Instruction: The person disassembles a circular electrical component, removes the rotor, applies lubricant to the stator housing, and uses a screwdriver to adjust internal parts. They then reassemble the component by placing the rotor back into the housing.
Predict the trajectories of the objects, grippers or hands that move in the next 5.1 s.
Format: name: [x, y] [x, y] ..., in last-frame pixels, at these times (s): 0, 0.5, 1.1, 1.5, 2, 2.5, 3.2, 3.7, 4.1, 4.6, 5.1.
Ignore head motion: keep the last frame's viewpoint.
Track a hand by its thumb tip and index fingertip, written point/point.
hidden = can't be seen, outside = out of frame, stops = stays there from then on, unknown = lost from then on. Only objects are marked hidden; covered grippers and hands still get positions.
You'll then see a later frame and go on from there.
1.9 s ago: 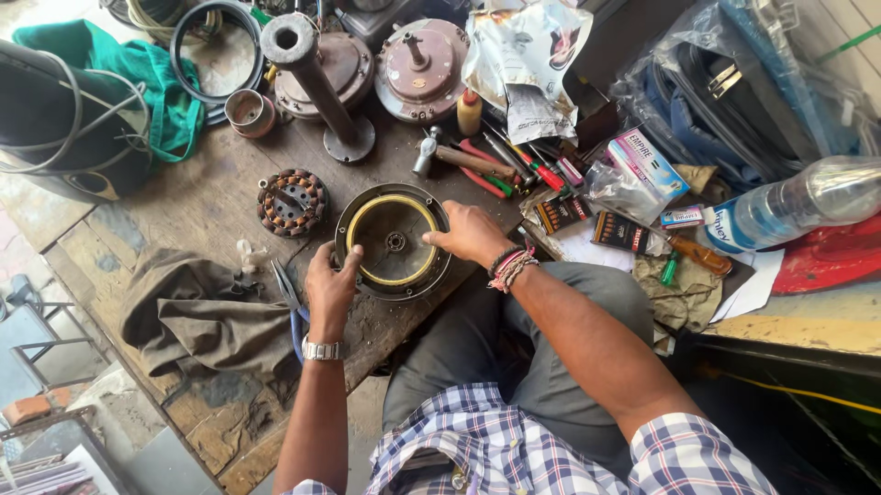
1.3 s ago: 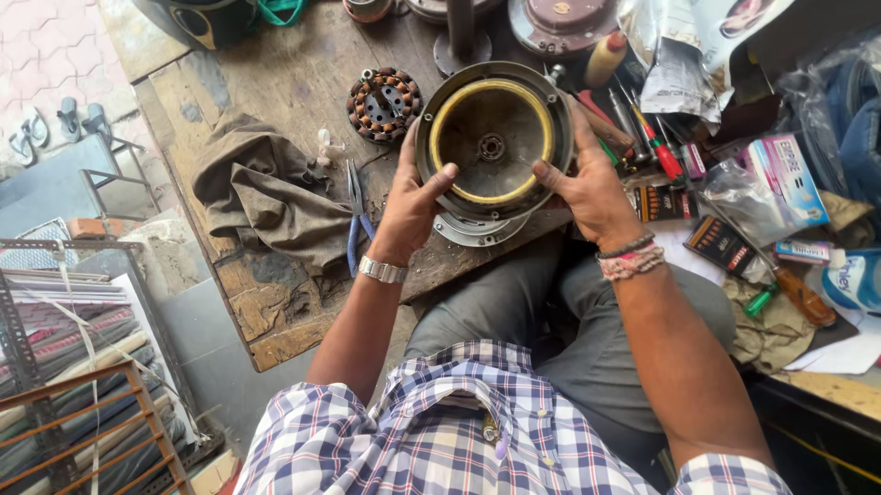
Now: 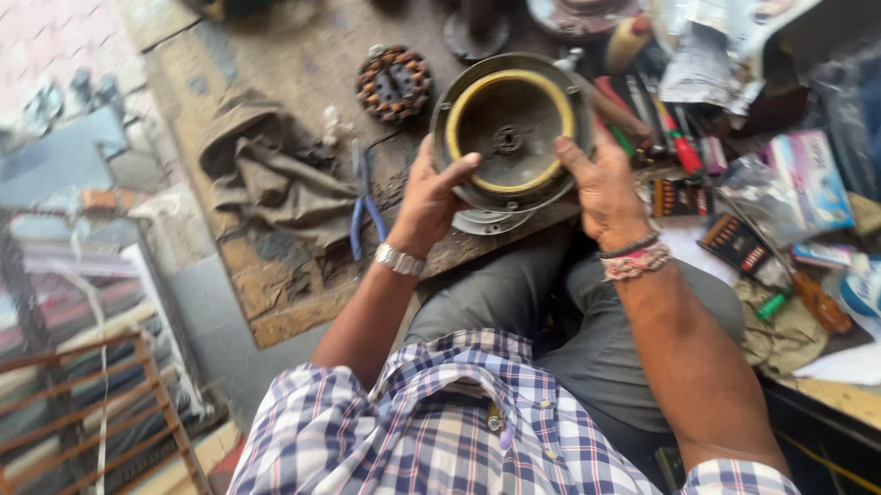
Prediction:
dark round rotor housing with yellow ring: [511, 133] [289, 142] [283, 175] stops
maroon motor cover with grey interior and bearing: [493, 209] [493, 209] [493, 209] [484, 170] [475, 147] [451, 134] [478, 111] [573, 72] [564, 84] [537, 120] [500, 177]
bunch of small metal screws and nuts: hidden [462, 181] [462, 181] [464, 187] [459, 158] [463, 155] [468, 152] [469, 143] [446, 153] [414, 167] [414, 167]
left hand: [474, 158]/[461, 128] [272, 178]/[234, 157] [294, 185]/[261, 162] [440, 193]/[422, 166] [448, 190]/[429, 157] [386, 128]/[445, 117] [447, 160]/[428, 140] [528, 211]/[516, 155] [460, 174]/[424, 130] [528, 164]/[534, 118] [450, 172]/[496, 195]
right hand: [559, 140]/[556, 118] [532, 194]/[542, 150] [540, 193]/[552, 163] [519, 174]/[541, 167] [497, 179]/[523, 146] [493, 163]/[506, 150] [521, 139]/[538, 132] [600, 109]/[637, 95] [591, 120]/[628, 101] [559, 142]/[579, 113] [512, 225]/[539, 115]

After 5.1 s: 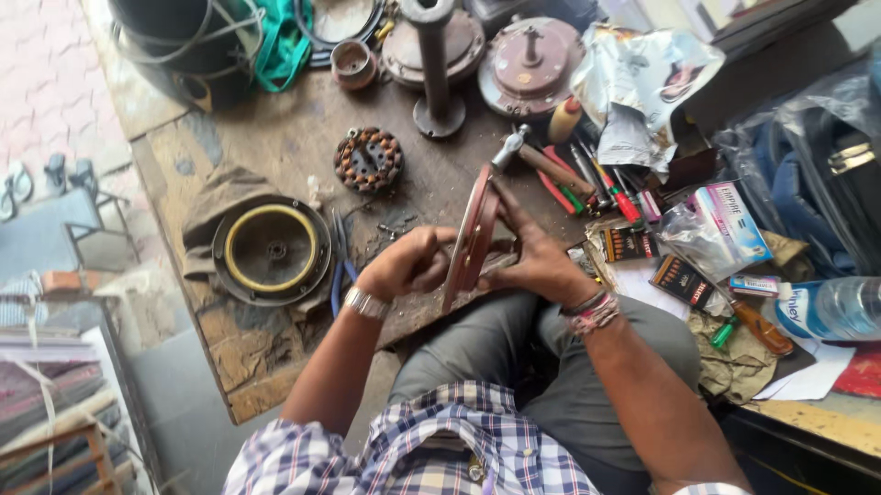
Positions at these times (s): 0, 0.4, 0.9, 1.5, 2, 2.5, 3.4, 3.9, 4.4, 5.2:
maroon motor cover with grey interior and bearing: [472, 237] [449, 256] [437, 218] [397, 221] [355, 212] [231, 290] [198, 383] [147, 395] [106, 402] [128, 391]
left hand: [426, 235]/[470, 253] [394, 236]/[448, 274] [374, 209]/[433, 240] [348, 215]/[418, 224] [357, 219]/[429, 225] [278, 307]/[366, 300] [236, 407]/[331, 389] [243, 418]/[331, 397] [248, 439]/[332, 413] [268, 438]/[341, 404]
right hand: [487, 279]/[500, 182] [469, 288]/[481, 221] [537, 215]/[496, 278] [525, 215]/[512, 220] [514, 224]/[509, 226] [510, 238]/[518, 228] stops

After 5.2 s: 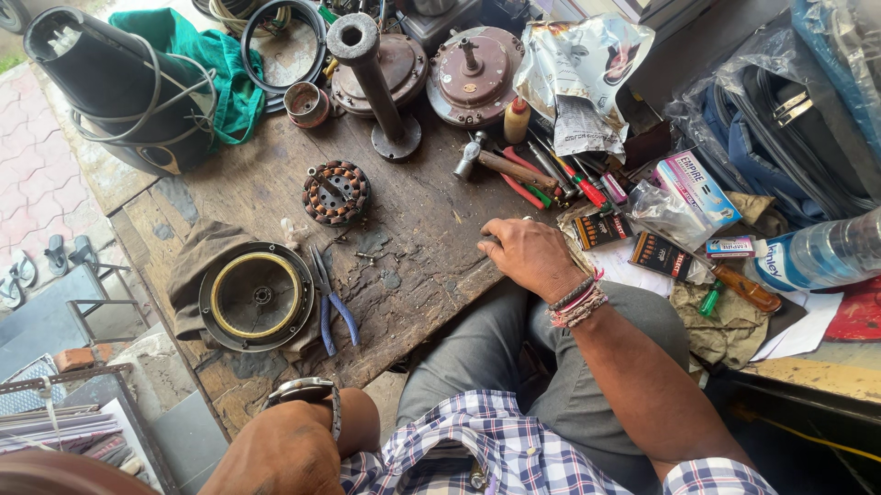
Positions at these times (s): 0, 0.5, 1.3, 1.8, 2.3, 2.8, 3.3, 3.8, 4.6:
maroon motor cover with grey interior and bearing: [62, 476] [76, 470] [89, 466] [313, 290] [418, 190] [459, 190] [461, 190] [457, 194] [452, 196]
left hand: [244, 489]/[308, 443] [257, 480]/[312, 432] [264, 489]/[306, 433] [341, 322]/[371, 280] [415, 254]/[441, 217] [449, 243]/[463, 190] [450, 241]/[467, 189] [448, 238]/[462, 190] [445, 238]/[457, 193]
right hand: [480, 246]/[488, 233] [481, 246]/[490, 234] [482, 246]/[491, 234] [486, 235]/[494, 223] [504, 193]/[509, 182] [512, 187]/[503, 183] [512, 186]/[500, 185] [513, 187]/[499, 187] [495, 205]/[491, 193]

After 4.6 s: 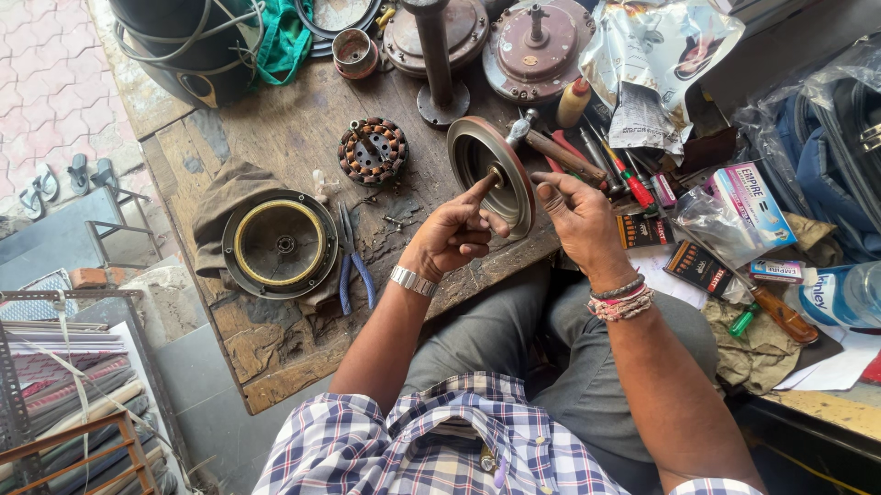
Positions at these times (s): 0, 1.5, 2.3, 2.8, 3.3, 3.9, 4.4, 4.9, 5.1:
maroon motor cover with grey interior and bearing: [491, 176] [488, 180] [475, 195] stops
yellowish oil bottle with red cap: [573, 103] [573, 103] [573, 103] [573, 103] [567, 99] [566, 92] [537, 172] [517, 179] [516, 177]
left hand: [479, 218]/[497, 174] [474, 232]/[493, 184] [458, 224]/[427, 179] [495, 241]/[464, 191] [496, 240]/[467, 190] [491, 235]/[459, 189] [497, 231]/[470, 191] stops
right hand: [538, 192]/[534, 179] [506, 220]/[522, 182] [515, 204]/[524, 182] [572, 133]/[591, 111] [551, 121]/[581, 83] [555, 104]/[575, 83] [530, 185]/[543, 148] [510, 191]/[522, 156] [509, 189]/[521, 155]

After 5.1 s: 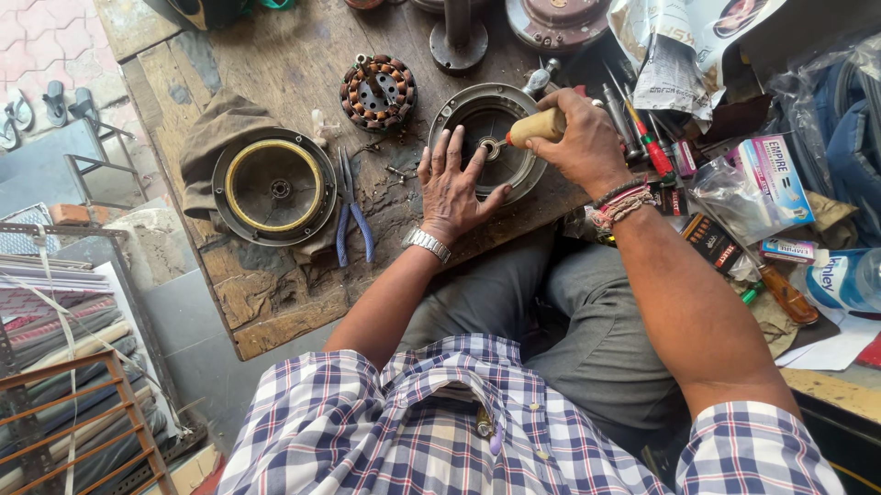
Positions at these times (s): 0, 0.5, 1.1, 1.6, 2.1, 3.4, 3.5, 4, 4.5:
yellowish oil bottle with red cap: [537, 128] [536, 128] [536, 128] [531, 127] [531, 126] [535, 123] [546, 111] [636, 63] [596, 58]
right hand: [526, 142]/[543, 104] [525, 142]/[541, 104] [526, 141]/[542, 103] [522, 142]/[538, 103] [521, 140]/[537, 102] [525, 131]/[546, 99] [537, 117]/[560, 88] [627, 72]/[669, 38] [584, 69]/[608, 26]

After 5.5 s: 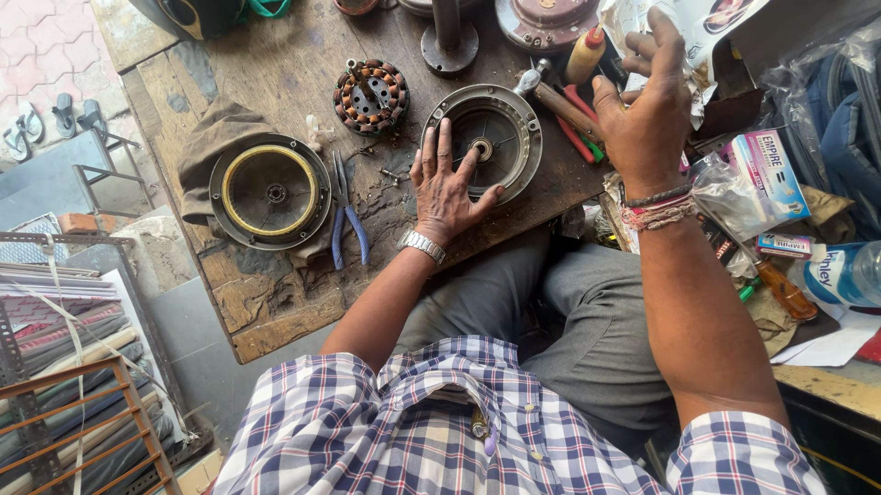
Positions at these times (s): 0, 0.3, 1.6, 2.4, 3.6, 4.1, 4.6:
right hand: [598, 86]/[655, 19] [590, 84]/[643, 22] [584, 90]/[613, 36] [584, 92]/[614, 40] [584, 93]/[610, 42] [639, 82]/[645, 68] [668, 93]/[679, 86]

